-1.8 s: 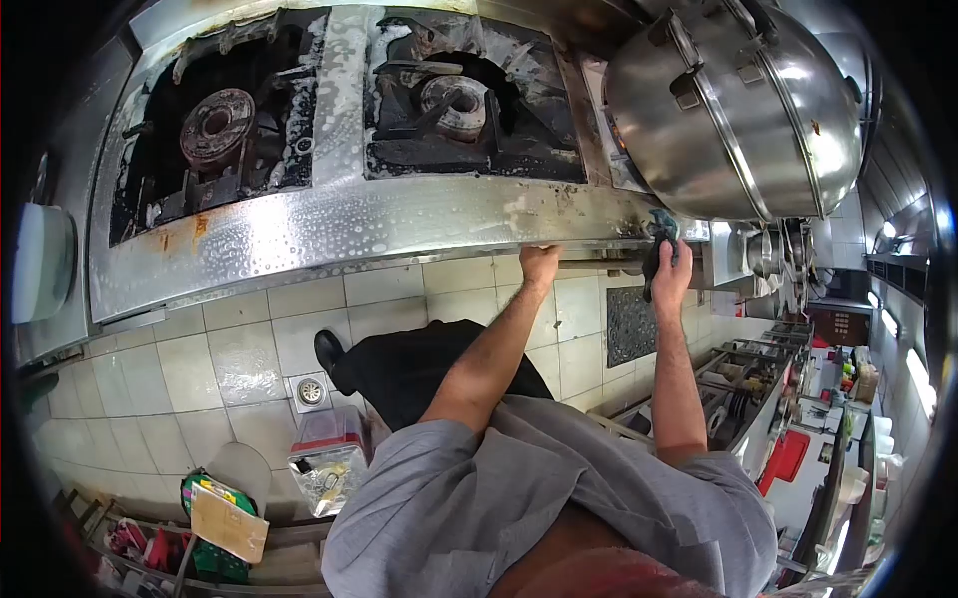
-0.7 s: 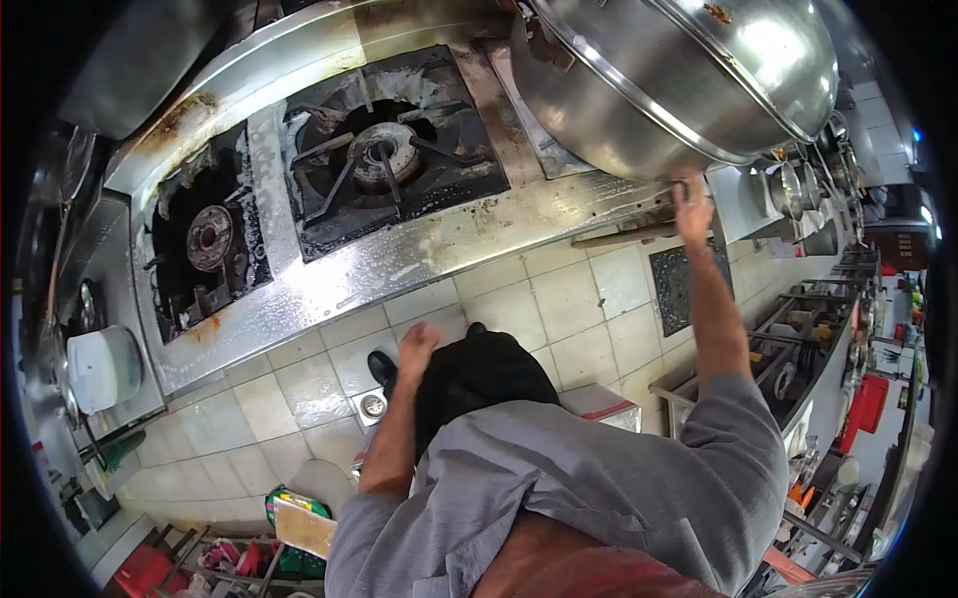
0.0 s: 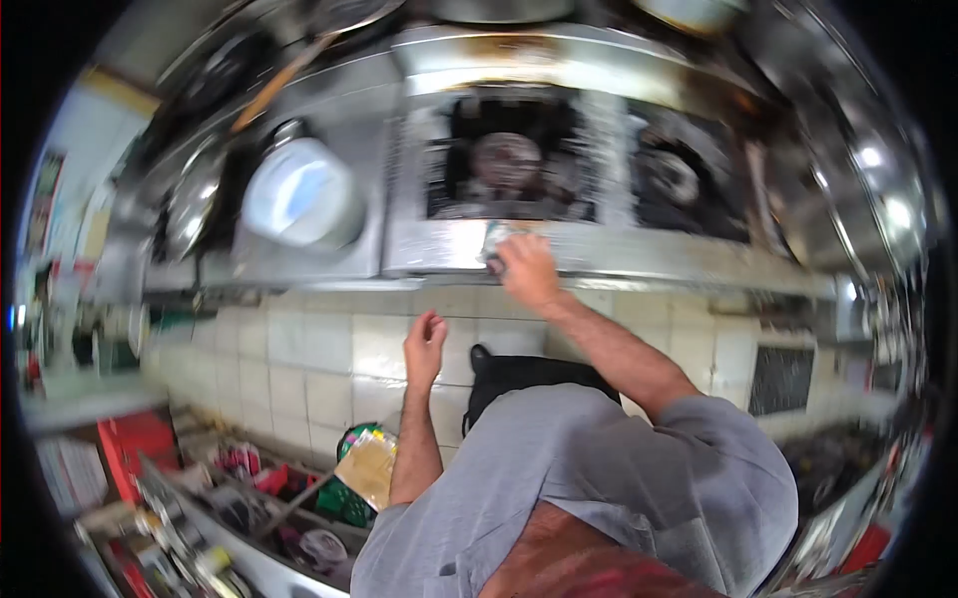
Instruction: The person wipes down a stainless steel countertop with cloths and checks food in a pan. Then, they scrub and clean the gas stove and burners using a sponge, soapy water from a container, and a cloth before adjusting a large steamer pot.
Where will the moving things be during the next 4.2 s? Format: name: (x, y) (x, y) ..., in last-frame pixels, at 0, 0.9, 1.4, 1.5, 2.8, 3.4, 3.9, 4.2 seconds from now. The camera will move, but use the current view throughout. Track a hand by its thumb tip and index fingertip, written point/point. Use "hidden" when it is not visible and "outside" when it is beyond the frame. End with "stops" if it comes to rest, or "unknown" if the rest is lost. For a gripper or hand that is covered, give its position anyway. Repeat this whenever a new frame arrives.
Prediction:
green and silver scouring sponge: (500, 247) (290, 195) (616, 120) (682, 118) (749, 116) (756, 228) (758, 256) (832, 287)
left hand: (441, 326)/(432, 314) (341, 339)/(337, 325) (409, 298)/(405, 282) (427, 279)/(420, 264) (477, 211)/(447, 206) (483, 221)/(455, 209) (604, 238)/(583, 213) (650, 244)/(634, 217)
right hand: (495, 260)/(500, 245) (282, 206)/(278, 191) (630, 103)/(625, 93) (683, 109)/(688, 97) (743, 119)/(749, 109) (753, 228)/(754, 227) (746, 280)/(754, 259) (823, 283)/(831, 281)

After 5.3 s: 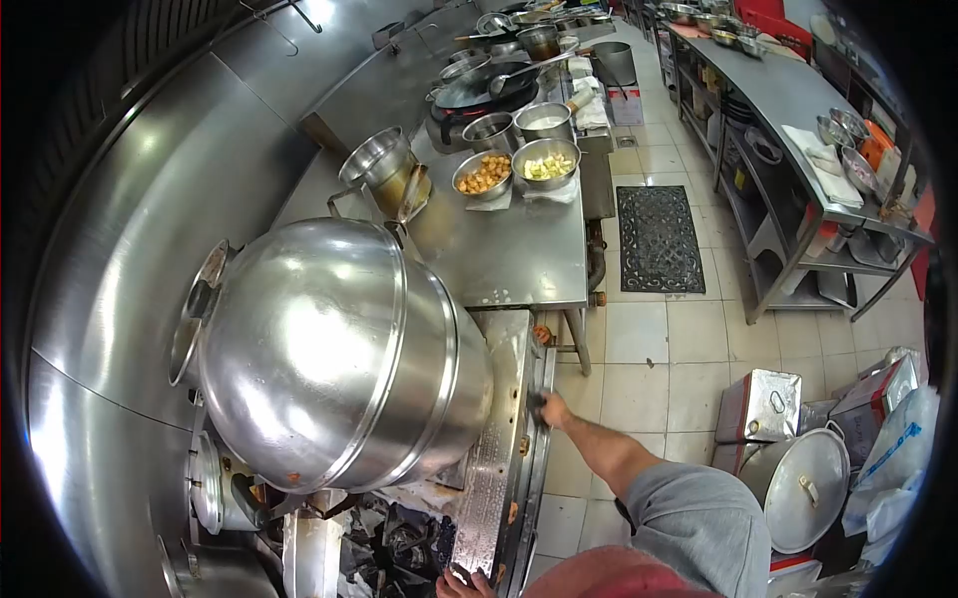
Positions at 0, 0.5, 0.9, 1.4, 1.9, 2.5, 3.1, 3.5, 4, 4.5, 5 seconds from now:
green and silver scouring sponge: (537, 405) (533, 436) (536, 428) (528, 467) (557, 381) (524, 533) (516, 548) (519, 519) (512, 551) outside outside
left hand: (481, 574)/(447, 571) (478, 572)/(448, 569) (478, 572)/(449, 569) (478, 572)/(450, 567) (479, 573)/(452, 567) (486, 581)/(459, 570) (489, 589)/(460, 580) outside stops
right hand: (540, 402)/(538, 388) (536, 458)/(531, 441) (532, 427)/(527, 417) (531, 479)/(524, 464) (552, 398)/(551, 386) (522, 531)/(509, 513) (516, 543)/(509, 530) (526, 540)/(517, 524) (512, 549)/(504, 539) (510, 591)/(500, 582) outside

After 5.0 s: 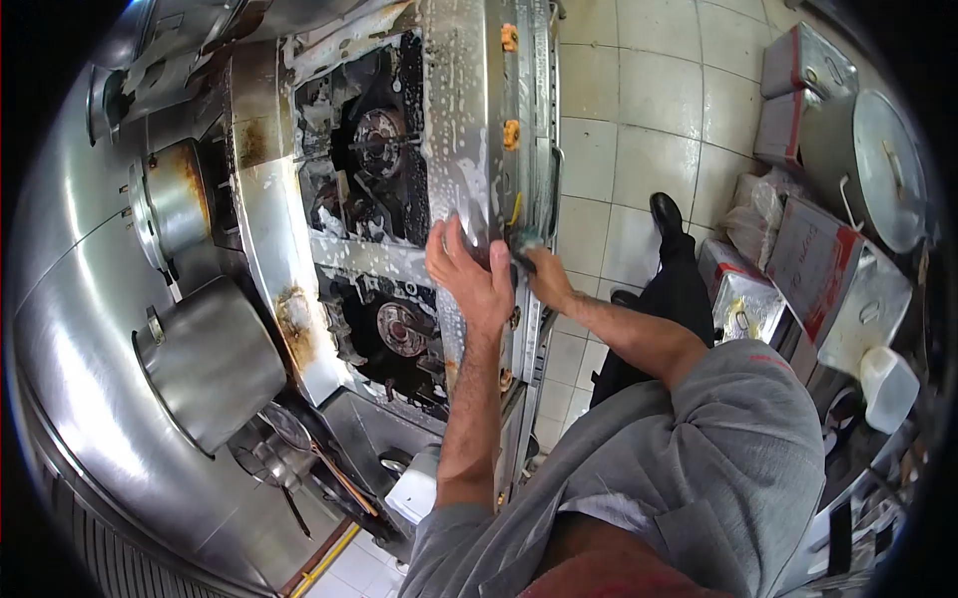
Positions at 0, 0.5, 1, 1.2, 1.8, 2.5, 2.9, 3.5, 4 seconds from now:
green and silver scouring sponge: (524, 251) (521, 169) (522, 235) (529, 157) (520, 279) (525, 343) (510, 402) (456, 443) (436, 408)
left hand: (503, 243)/(453, 219) (499, 247)/(453, 225) (503, 357)/(468, 342) (501, 360)/(469, 347) (500, 362)/(470, 351) (497, 377)/(464, 357) (498, 424)/(472, 411) (473, 479)/(453, 476) (427, 474)/(421, 464)
right hand: (528, 264)/(521, 245) (526, 162)/(520, 161) (522, 230)/(520, 207) (545, 189)/(540, 163) (524, 279)/(516, 273) (532, 357)/(521, 341) (516, 404)/(503, 392) (477, 435)/(461, 432) (436, 412)/(429, 399)

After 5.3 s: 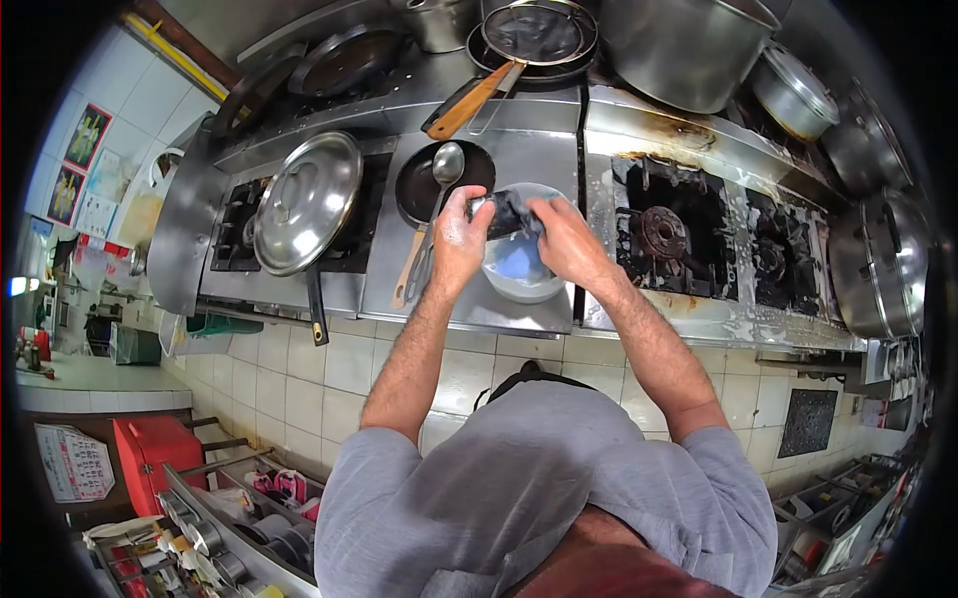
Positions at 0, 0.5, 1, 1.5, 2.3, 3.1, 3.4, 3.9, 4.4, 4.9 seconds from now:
green and silver scouring sponge: (510, 214) (505, 244) stops
steel wool scrubber: hidden (535, 204) (595, 263) (598, 242) (599, 208) (594, 167) (588, 217) (597, 209) (600, 204) (599, 214)
left hand: (491, 207)/(483, 194) (507, 220)/(502, 199) (516, 295)/(498, 291) (527, 283)/(516, 264) (467, 292)/(445, 281) (474, 301)/(453, 293) (470, 300)/(450, 291) (464, 297)/(445, 285) (473, 301)/(443, 287) (475, 298)/(446, 284)
right hand: (547, 233)/(535, 201) (550, 195)/(546, 187) (597, 280)/(592, 258) (594, 244)/(593, 224) (596, 215)/(591, 205) (611, 173)/(590, 167) (587, 229)/(586, 214) (593, 204)/(593, 195) (597, 221)/(595, 209) (602, 231)/(599, 213)

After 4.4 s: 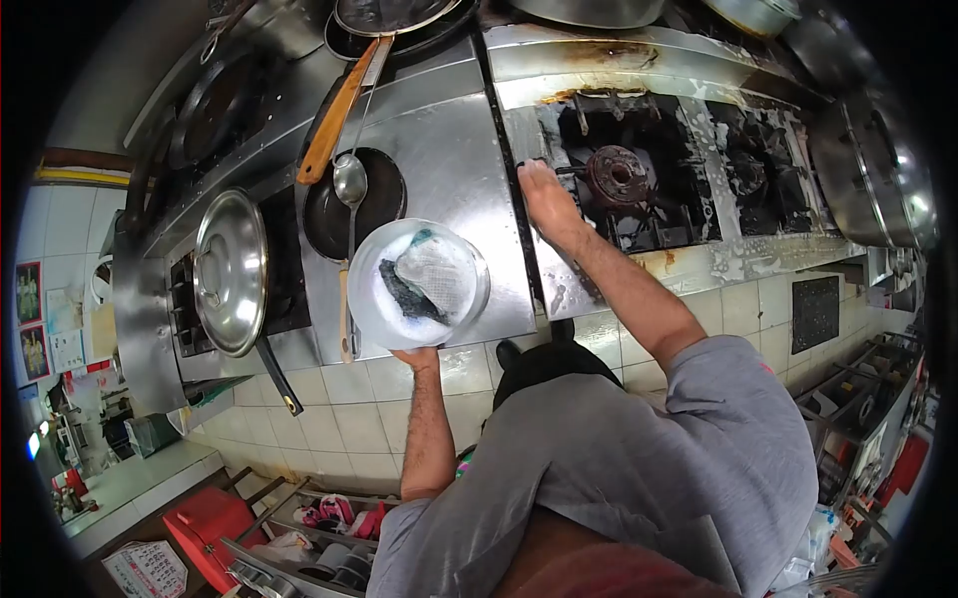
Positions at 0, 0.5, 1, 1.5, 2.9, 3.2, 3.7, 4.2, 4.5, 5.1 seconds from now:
steel wool scrubber: (533, 169) (536, 180) (535, 180) (544, 186) (544, 186) (544, 186) (540, 185) (536, 178) (523, 130) (530, 168)
left hand: (425, 320)/(390, 315) (425, 318)/(392, 312) (419, 318)/(393, 311) (414, 315)/(396, 308) (405, 313)/(391, 305) (406, 314)/(394, 309) (418, 309)/(394, 305) (403, 311)/(393, 305) stops
right hand: (533, 198)/(527, 184) (542, 207)/(533, 186) (541, 212)/(528, 191) (677, 546)/(655, 563) (794, 461)/(792, 478) (784, 453)/(779, 457) (546, 224)/(542, 201) (515, 193)/(513, 184) (508, 153)/(513, 133) (518, 190)/(515, 177)

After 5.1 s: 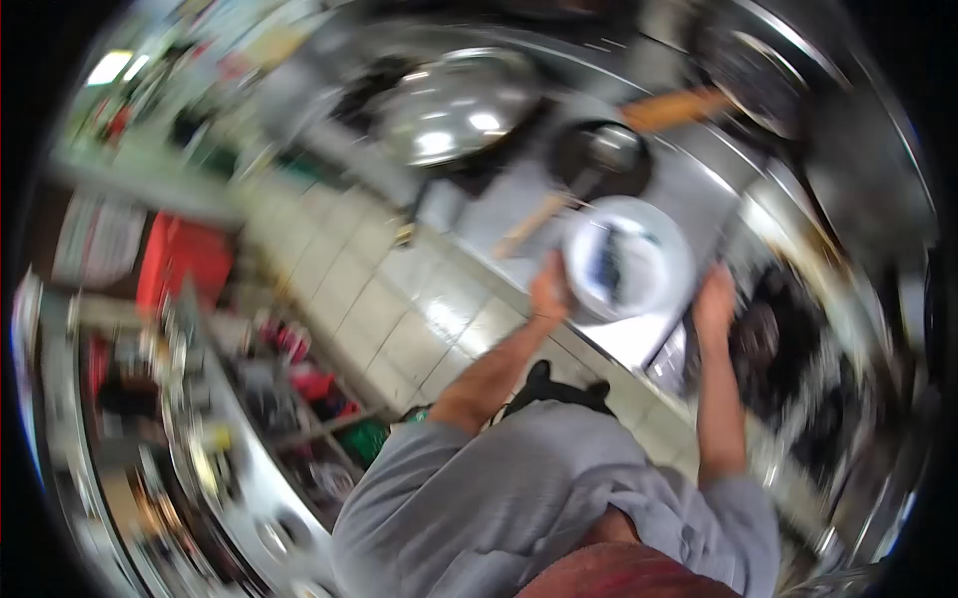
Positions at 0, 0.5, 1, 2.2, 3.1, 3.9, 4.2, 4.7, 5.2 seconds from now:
steel wool scrubber: (718, 274) (716, 272) (738, 240) (736, 238) (748, 438) (681, 362) (728, 403) (708, 384) (720, 417)
left hand: (566, 267)/(561, 258) (577, 280)/(569, 259) (574, 290)/(558, 261) (569, 281)/(560, 263) (658, 356)/(657, 343) stops
right hand: (709, 279)/(713, 270) (714, 271)/(716, 265) (734, 247)/(733, 245) (732, 245)/(733, 243) (737, 436)/(742, 431) (679, 392)/(701, 377) (717, 419)/(733, 409) (708, 406)/(723, 396) (709, 436)/(731, 424)

